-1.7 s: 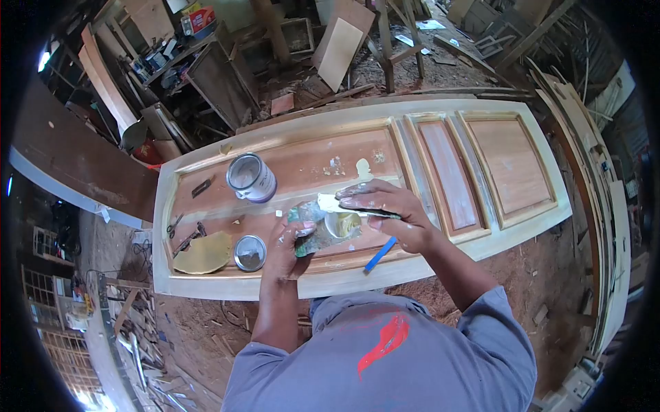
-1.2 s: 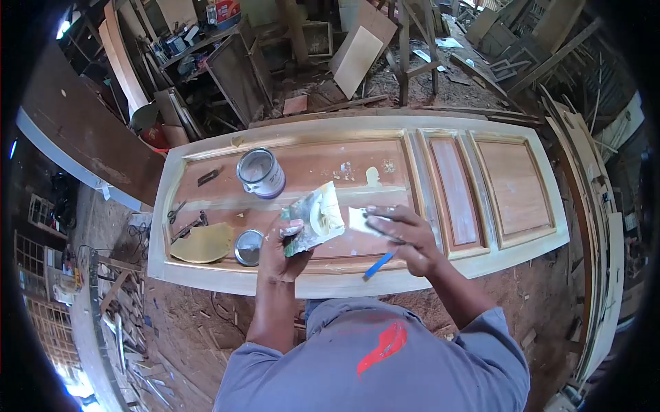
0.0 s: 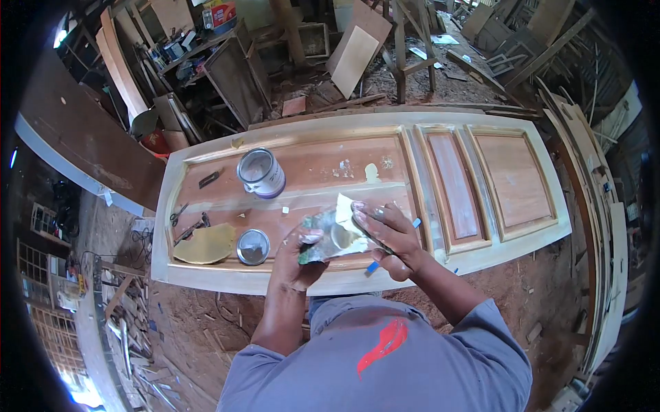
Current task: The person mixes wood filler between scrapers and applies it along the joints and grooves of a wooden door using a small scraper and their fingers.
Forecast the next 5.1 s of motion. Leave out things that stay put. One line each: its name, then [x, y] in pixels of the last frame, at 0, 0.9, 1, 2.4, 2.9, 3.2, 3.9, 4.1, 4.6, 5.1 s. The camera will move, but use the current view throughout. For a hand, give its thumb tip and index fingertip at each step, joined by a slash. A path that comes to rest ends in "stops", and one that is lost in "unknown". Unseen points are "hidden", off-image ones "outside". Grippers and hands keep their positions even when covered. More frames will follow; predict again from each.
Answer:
wide metal scraper with green grip: [330, 233] [334, 215] [333, 215] [334, 223] [319, 206] [347, 218] [338, 215] [337, 214] [343, 213] [346, 221]
narrow metal scraper: [361, 224] [365, 224] [365, 224] [375, 217] [393, 205] [383, 208] [375, 208] [381, 200] [388, 200] [395, 202]
left hand: [311, 232]/[326, 213] [331, 228]/[323, 214] [333, 229]/[326, 215] [328, 228]/[329, 213] [317, 218]/[314, 208] [346, 225]/[344, 204] [332, 220]/[336, 206] [322, 219]/[327, 208] [329, 214]/[340, 201] [332, 223]/[339, 203]
right hand: [379, 252]/[358, 215] [389, 215]/[377, 218] [389, 216]/[375, 219] [398, 223]/[374, 209] [403, 215]/[390, 205] [392, 206]/[382, 210] [394, 217]/[370, 205] [403, 209]/[381, 199] [400, 203]/[383, 193] [410, 213]/[394, 191]

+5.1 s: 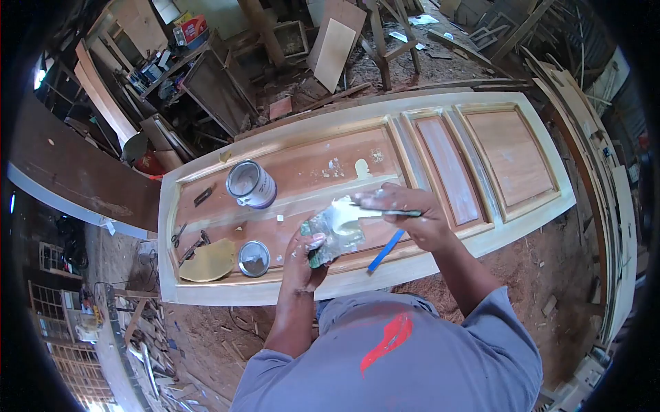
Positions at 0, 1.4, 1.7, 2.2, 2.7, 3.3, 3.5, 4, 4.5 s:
wide metal scraper with green grip: [331, 232] [331, 221] [329, 226] [320, 215] [319, 219] [318, 221] [317, 222] [322, 228] [318, 230]
narrow metal scraper: [373, 212] [374, 213] [364, 217] [372, 197] [362, 207] [359, 204] [356, 207] [354, 200] [355, 219]
left hand: [316, 237]/[322, 214] [333, 232]/[326, 212] [326, 235]/[324, 215] [314, 226]/[311, 211] [315, 226]/[314, 211] [314, 228]/[314, 214] [314, 228]/[313, 215] [318, 235]/[318, 220] [322, 241]/[313, 220]
right hand: [391, 222]/[371, 201] [382, 213]/[365, 208] [381, 229]/[361, 213] [394, 216]/[375, 199] [397, 218]/[371, 208] [397, 218]/[364, 209] [391, 221]/[365, 211] [385, 213]/[355, 205] [365, 223]/[353, 212]

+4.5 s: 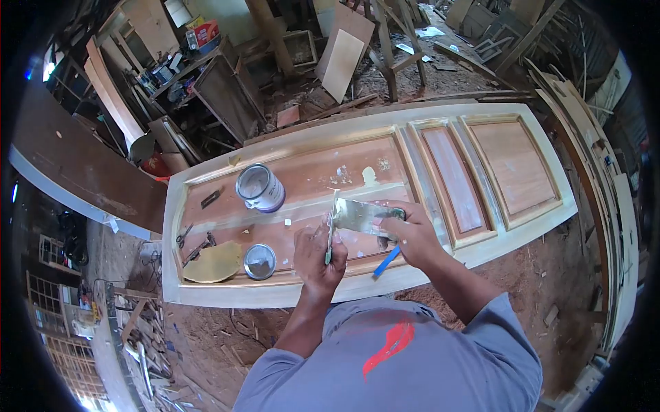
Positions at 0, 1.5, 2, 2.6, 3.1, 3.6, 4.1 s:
wide metal scraper with green grip: [332, 227] [318, 212] [333, 228] [332, 235] [311, 228] [323, 230] [326, 225]
narrow metal scraper: [367, 217] [361, 230] [381, 209] [385, 206] [373, 221] [366, 218] [370, 213]
left hand: [335, 238]/[327, 217] [315, 227]/[311, 216] [318, 234]/[318, 218] [315, 243]/[318, 224] [297, 239]/[296, 224] [314, 236]/[316, 225] [321, 230]/[322, 221]
right hand: [377, 221]/[365, 210] [377, 228]/[367, 226] [393, 212]/[378, 202] [400, 223]/[388, 200] [393, 233]/[374, 223] [401, 228]/[369, 225] [399, 230]/[370, 222]

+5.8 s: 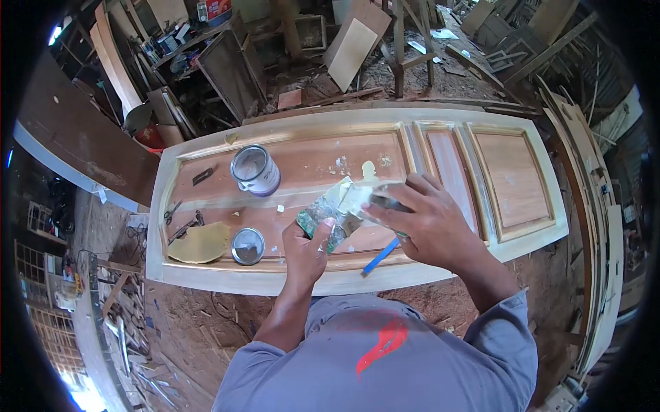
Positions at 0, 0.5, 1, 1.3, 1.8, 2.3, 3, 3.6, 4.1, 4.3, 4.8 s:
wide metal scraper with green grip: [330, 214] [328, 182] [348, 168] [353, 172] [381, 199] [496, 251] [553, 252] [550, 185] [556, 187] [563, 184] [545, 197]
narrow metal scraper: [371, 201] [367, 179] [390, 190] [396, 191] [429, 213] [502, 256] [542, 260] [549, 216] [543, 206] [529, 209] [524, 202]
left hand: [328, 219]/[331, 211] [327, 191]/[332, 186] [346, 183]/[351, 158] [353, 187]/[356, 168] [366, 199]/[377, 195] [484, 255]/[486, 239] [547, 249]/[548, 247] [545, 185]/[544, 183] [558, 189]/[551, 185] [564, 189]/[560, 184] [545, 205]/[541, 201]
right hand: [398, 225]/[368, 205] [378, 179]/[355, 161] [382, 175]/[379, 173] [390, 177]/[387, 170] [431, 215]/[416, 192] [533, 269]/[524, 257] [564, 270]/[570, 256] [565, 215]/[566, 202] [566, 203]/[565, 193] [547, 204]/[544, 202] [538, 196]/[538, 190]

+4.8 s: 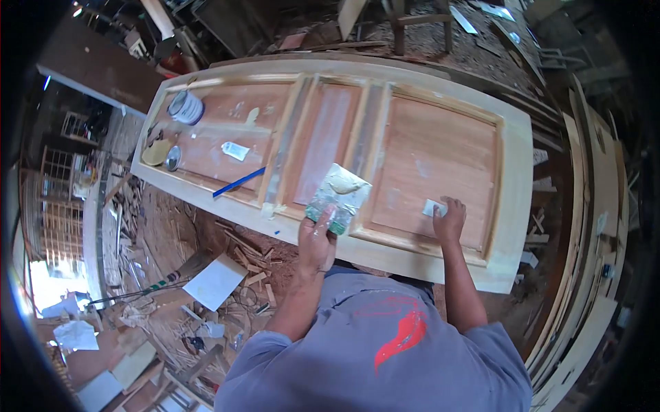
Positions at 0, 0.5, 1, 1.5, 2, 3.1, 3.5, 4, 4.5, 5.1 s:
wide metal scraper with green grip: [338, 198] [192, 192] [190, 172] [252, 145] [403, 204] stops
thin blue blade strip: [239, 182] [254, 178] [251, 174] [319, 186] [414, 228] [450, 240] [461, 236] [455, 264] [486, 303] [436, 240]
blue blade offcut: hidden hidden hidden hidden hidden hidden hidden hidden [427, 304] [412, 286]
left hand: [329, 209]/[332, 199] [189, 201]/[190, 195] [183, 179]/[189, 173] [242, 148]/[253, 143] [401, 219]/[404, 204] [425, 237]/[418, 233] [451, 248]/[451, 253] [461, 260]/[452, 270] [448, 306]/[453, 293] [397, 217]/[387, 195]
right hand: [439, 208]/[444, 199] [255, 170]/[252, 164] [233, 170]/[239, 166] [345, 202]/[354, 197] [391, 294]/[405, 288] [449, 279]/[447, 276] [455, 265]/[462, 245] [469, 262]/[474, 253] [483, 306]/[485, 302] [444, 244]/[446, 239]

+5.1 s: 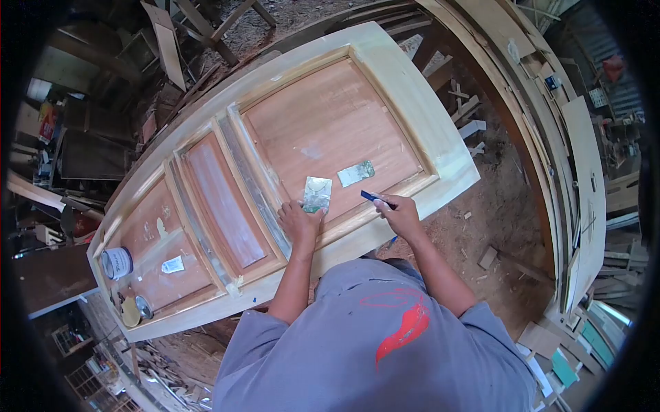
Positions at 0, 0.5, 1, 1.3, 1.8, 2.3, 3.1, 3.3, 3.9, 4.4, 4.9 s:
wide metal scraper with green grip: [317, 195] [319, 195] [354, 196] [375, 179] [396, 173] [381, 172] [362, 169] [359, 170] [359, 167] [355, 167] [351, 167]
thin blue blade strip: [373, 199] [357, 192] [379, 191] [405, 188] [433, 182] [419, 174] [429, 173] [422, 172] [410, 178] [413, 184] [406, 184]
left hand: [323, 213]/[299, 203] [309, 197]/[309, 196] [348, 192]/[344, 188] [371, 176]/[364, 169] [395, 173]/[389, 167] [374, 172]/[369, 166] [352, 168]/[346, 164] [349, 169]/[344, 164] [348, 166]/[343, 161] [345, 167]/[340, 162] [341, 166]/[337, 163]
right hand: [377, 204]/[376, 197] [372, 203]/[362, 189] [396, 204]/[384, 192] [416, 197]/[409, 185] [434, 185]/[434, 183] [411, 183]/[418, 180] [429, 172]/[429, 175] [423, 171]/[425, 174] [409, 180]/[410, 185] [412, 183]/[414, 186] [405, 184]/[407, 187]

